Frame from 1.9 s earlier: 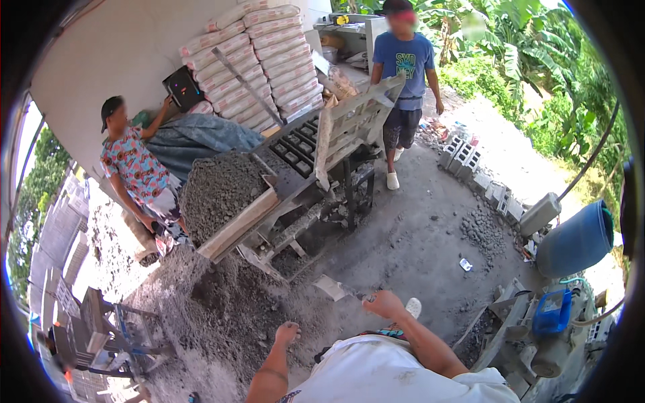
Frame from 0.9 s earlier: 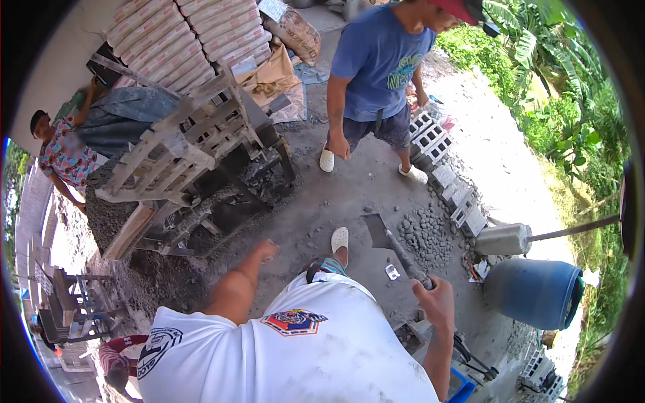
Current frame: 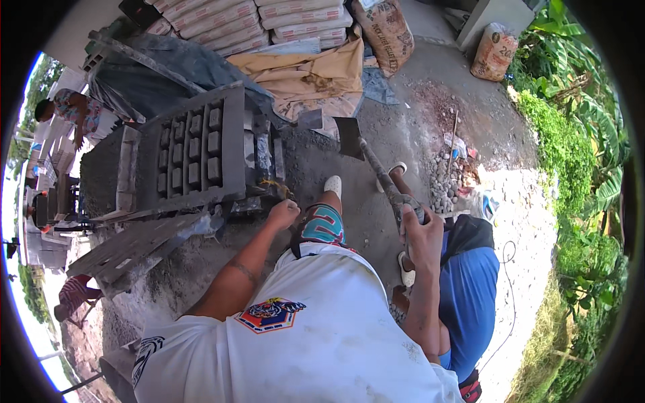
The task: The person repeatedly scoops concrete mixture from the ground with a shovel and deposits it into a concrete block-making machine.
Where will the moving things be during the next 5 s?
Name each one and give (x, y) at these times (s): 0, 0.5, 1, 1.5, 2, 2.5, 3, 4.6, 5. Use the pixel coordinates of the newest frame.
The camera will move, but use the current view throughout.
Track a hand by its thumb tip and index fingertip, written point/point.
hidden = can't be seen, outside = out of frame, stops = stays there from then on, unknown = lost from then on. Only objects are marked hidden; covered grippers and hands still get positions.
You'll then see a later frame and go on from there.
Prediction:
metal shovel with D-handle: (374, 165) (345, 43) (310, 65) (320, 82) (315, 86) (315, 89) (304, 84) (258, 94) (228, 91)
left hand: (300, 210)/(296, 208) (316, 113)/(313, 122) (328, 70)/(332, 71) (346, 75)/(349, 76) (345, 72)/(346, 74) (345, 74)/(346, 76) (324, 75)/(329, 74) (273, 92)/(278, 93) (242, 94)/(246, 93)
right hand: (408, 206)/(407, 221) (372, 53)/(381, 61) (351, 42)/(352, 46) (372, 53)/(371, 55) (370, 47)/(368, 50) (368, 45)/(365, 47) (351, 51)/(348, 53) (291, 68)/(291, 68) (252, 60)/(249, 66)

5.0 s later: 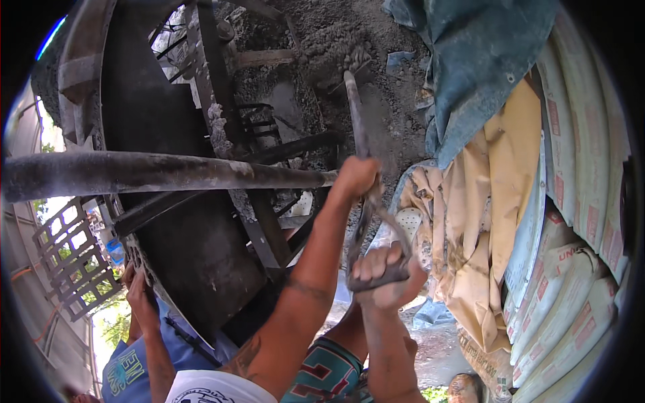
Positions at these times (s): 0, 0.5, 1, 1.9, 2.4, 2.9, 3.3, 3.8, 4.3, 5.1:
metal shovel with D-handle: (360, 136) (383, 193) (359, 135) (369, 95) (317, 34) (364, 71) (417, 233) (395, 185) (382, 109) (369, 43)
left hand: (375, 165)/(375, 178) (399, 221)/(399, 231) (371, 159)/(372, 169) (388, 112)/(388, 122) (349, 56)/(350, 59) (404, 100)/(404, 106) (429, 248)/(427, 253) (405, 205)/(405, 211) (383, 96)/(383, 105) (391, 61)/(390, 66)
right hand: (428, 261)/(397, 261) (431, 322)/(411, 327) (408, 250)/(387, 257) (439, 222)/(419, 224) (430, 156)/(408, 159) (488, 272)/(465, 287) (467, 382)/(450, 389) (434, 336)/(420, 338) (435, 221)/(417, 227) (463, 145)/(448, 150)

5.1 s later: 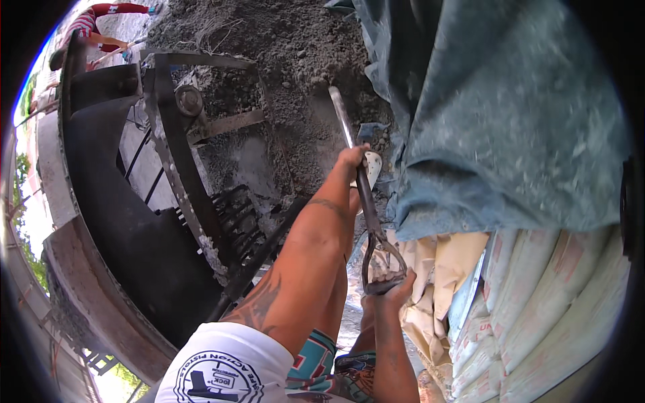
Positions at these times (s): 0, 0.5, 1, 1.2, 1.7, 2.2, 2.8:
metal shovel with D-handle: (350, 139) (295, 66) (372, 221) (386, 238) (364, 179) (340, 119) (373, 189)
left hand: (369, 147)/(367, 153) (305, 69)/(304, 73) (392, 230)/(391, 233) (396, 251)/(395, 253) (375, 197)/(372, 201) (350, 116)/(348, 124) (381, 174)/(379, 178)
right hand: (414, 268)/(400, 273) (388, 195)/(369, 209) (423, 364)/(408, 368) (420, 367)/(407, 369) (413, 334)/(394, 340) (418, 258)/(397, 262) (431, 341)/(413, 348)

